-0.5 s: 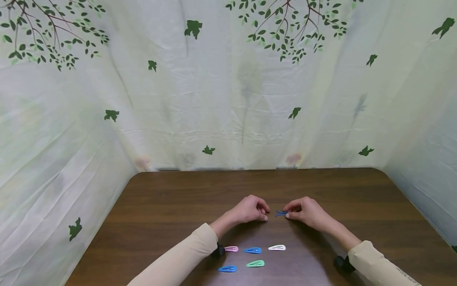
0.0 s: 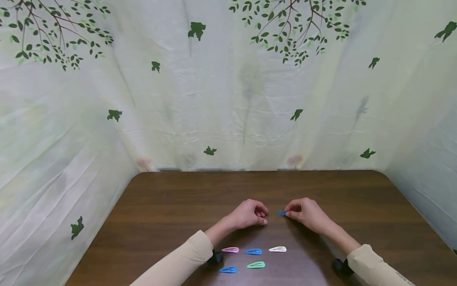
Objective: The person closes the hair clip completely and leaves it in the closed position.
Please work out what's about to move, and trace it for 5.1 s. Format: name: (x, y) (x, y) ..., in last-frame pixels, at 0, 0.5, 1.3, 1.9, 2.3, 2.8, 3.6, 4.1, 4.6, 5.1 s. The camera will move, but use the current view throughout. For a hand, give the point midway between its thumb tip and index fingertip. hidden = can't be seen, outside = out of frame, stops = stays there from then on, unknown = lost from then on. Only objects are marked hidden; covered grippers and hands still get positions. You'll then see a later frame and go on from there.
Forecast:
blue snap hair clip: (283, 214) (281, 213) (276, 213) (275, 216) (276, 221) (274, 227) (273, 226) (272, 227) (274, 233) (272, 231)
left hand: (261, 218) (256, 214) (254, 212) (257, 219) (257, 224) (260, 229) (261, 229) (260, 230) (264, 233) (264, 233)
right hand: (279, 214) (275, 213) (272, 213) (271, 216) (272, 219) (271, 226) (270, 226) (271, 227) (273, 232) (271, 228)

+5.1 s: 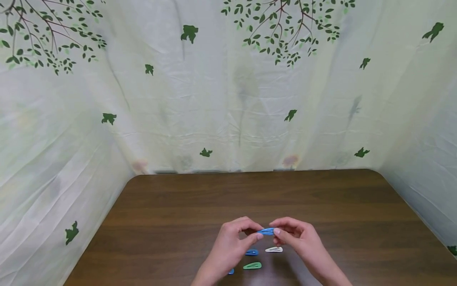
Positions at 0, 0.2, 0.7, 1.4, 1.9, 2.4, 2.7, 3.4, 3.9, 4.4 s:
blue snap hair clip: (267, 231) (268, 232) (269, 233) (272, 235) (275, 246) (277, 254) (277, 256) stops
left hand: (259, 233) (258, 233) (258, 235) (257, 237) (261, 248) (262, 255) (263, 257) (263, 261) stops
right hand: (266, 229) (265, 233) (265, 235) (267, 237) (271, 247) (273, 255) (273, 257) stops

